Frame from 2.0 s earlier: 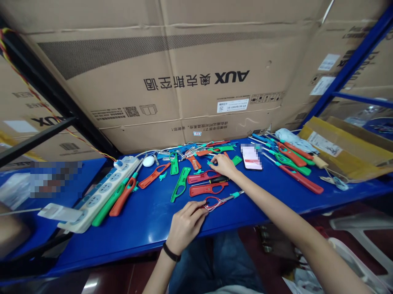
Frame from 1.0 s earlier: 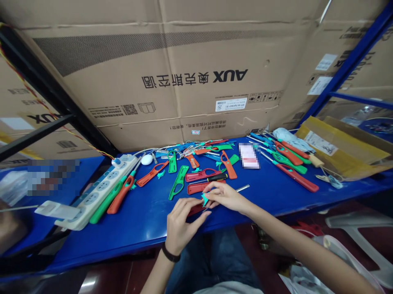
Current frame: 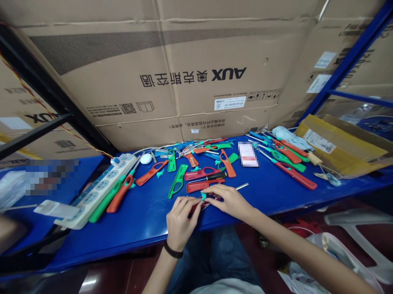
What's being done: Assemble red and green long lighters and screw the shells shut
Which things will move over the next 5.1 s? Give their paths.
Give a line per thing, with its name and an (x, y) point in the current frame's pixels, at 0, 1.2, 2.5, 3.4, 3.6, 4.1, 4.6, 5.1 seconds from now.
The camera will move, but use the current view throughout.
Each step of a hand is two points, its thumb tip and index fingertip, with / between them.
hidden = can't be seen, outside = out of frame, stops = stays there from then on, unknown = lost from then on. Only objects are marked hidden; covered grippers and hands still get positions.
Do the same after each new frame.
left hand: (201, 203)/(202, 202) (202, 202)/(204, 196) (202, 210)/(204, 206) (202, 210)/(205, 207) (202, 211)/(205, 207) (202, 211)/(204, 207) (201, 211)/(205, 207) (200, 215)/(206, 208)
right hand: (207, 200)/(201, 193) (211, 199)/(209, 199) (212, 200)/(213, 202) (214, 198)/(214, 201) (214, 195)/(215, 198) (213, 196)/(213, 199) (213, 197)/(213, 200) (214, 200)/(213, 202)

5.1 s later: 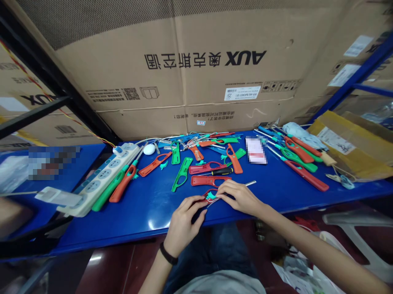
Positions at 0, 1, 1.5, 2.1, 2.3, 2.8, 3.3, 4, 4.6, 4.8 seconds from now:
left hand: (205, 211)/(210, 203) (203, 211)/(209, 205) (202, 211)/(208, 205) (199, 211)/(204, 206) (199, 211)/(205, 204) (200, 209)/(203, 206) (200, 211)/(204, 209) (201, 207)/(204, 206) (191, 187)/(193, 187) (180, 163)/(178, 165)
right hand: (219, 196)/(217, 198) (216, 198)/(213, 196) (227, 208)/(207, 198) (227, 207)/(206, 192) (226, 210)/(205, 197) (221, 202)/(211, 194) (221, 204)/(215, 204) (223, 200)/(215, 200) (212, 200)/(211, 199) (213, 200)/(210, 200)

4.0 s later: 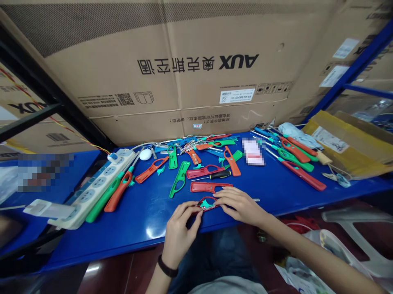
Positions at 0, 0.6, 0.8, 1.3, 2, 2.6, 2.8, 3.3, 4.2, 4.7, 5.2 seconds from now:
small piezo igniter: hidden hidden hidden hidden (196, 174) (202, 201) (202, 201) (202, 202) (203, 205) (203, 205) (201, 203)
left hand: (200, 213)/(203, 211) (189, 193)/(191, 192) (177, 168)/(176, 170) (195, 158)/(188, 155) (196, 174)/(194, 172) (199, 206)/(202, 200) (199, 206)/(203, 200) (199, 206)/(202, 201) (202, 208)/(205, 204) (203, 209)/(207, 205) (199, 210)/(202, 199)
right hand: (222, 204)/(214, 205) (211, 205)/(210, 204) (212, 205)/(209, 205) (210, 207)/(210, 207) (211, 200)/(210, 200) (210, 201)/(210, 200) (210, 201)/(210, 200) (210, 202)/(209, 201) stops

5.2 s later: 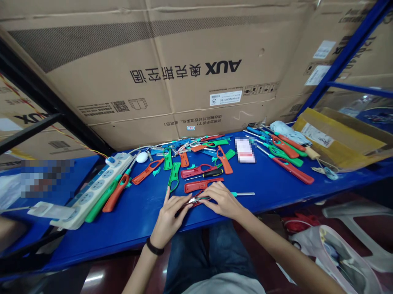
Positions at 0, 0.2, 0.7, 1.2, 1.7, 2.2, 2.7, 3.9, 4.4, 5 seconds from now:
red lighter shell cover: (203, 185) (203, 185) (203, 185) (203, 185) (203, 185) (203, 185) (203, 185) (195, 181) (190, 197) (192, 191)
left hand: (191, 207)/(194, 197) (189, 209)/(194, 198) (189, 213)/(195, 201) (196, 226)/(196, 202) (208, 214)/(208, 192) (206, 213)/(206, 189) (205, 212)/(205, 189) (183, 185)/(185, 184) (183, 214)/(189, 200) (187, 198)/(189, 187)
right hand: (201, 201)/(200, 199) (202, 200)/(200, 197) (203, 199)/(201, 199) (216, 190)/(213, 188) (227, 195)/(224, 193) (226, 194)/(220, 193) (226, 193)/(221, 193) (222, 192)/(221, 194) stops

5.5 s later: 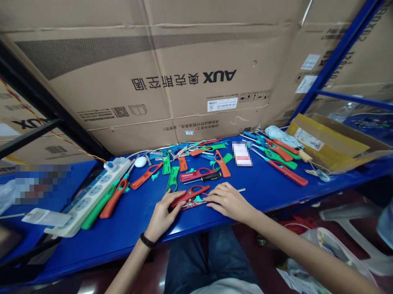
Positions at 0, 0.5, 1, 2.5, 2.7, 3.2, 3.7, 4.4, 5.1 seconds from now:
right hand: (208, 204)/(204, 199) (204, 204)/(202, 203) (217, 201)/(211, 200) (209, 201)/(205, 199) (209, 199)/(205, 197) (209, 200)/(205, 198) (207, 198)/(204, 197) stops

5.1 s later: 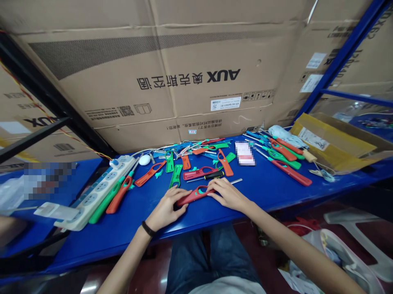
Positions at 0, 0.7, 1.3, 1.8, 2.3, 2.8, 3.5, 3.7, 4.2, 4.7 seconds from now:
red lighter body with metal nozzle: (201, 194) (204, 193) (204, 197) (206, 205) (205, 204) (206, 204) (206, 202) (203, 202) (202, 204) (201, 206)
red lighter shell cover: (194, 195) (197, 193) (198, 197) (199, 205) (198, 203) (199, 203) (201, 200) (197, 200) (197, 203) (196, 204)
left hand: (187, 205)/(193, 192) (189, 203)/(194, 191) (190, 205)/(190, 196) (194, 213)/(195, 206) (198, 211)/(198, 201) (198, 210)/(199, 204) (198, 207)/(201, 198) (194, 206)/(198, 195) (203, 209)/(206, 199) (199, 211)/(203, 202)
right hand: (208, 194)/(207, 192) (211, 194)/(205, 188) (212, 196)/(208, 192) (208, 208)/(206, 199) (206, 206)/(203, 201) (205, 207)/(201, 199) (208, 209)/(205, 197) (214, 204)/(214, 198) (214, 202)/(212, 201) (215, 203)/(212, 202)

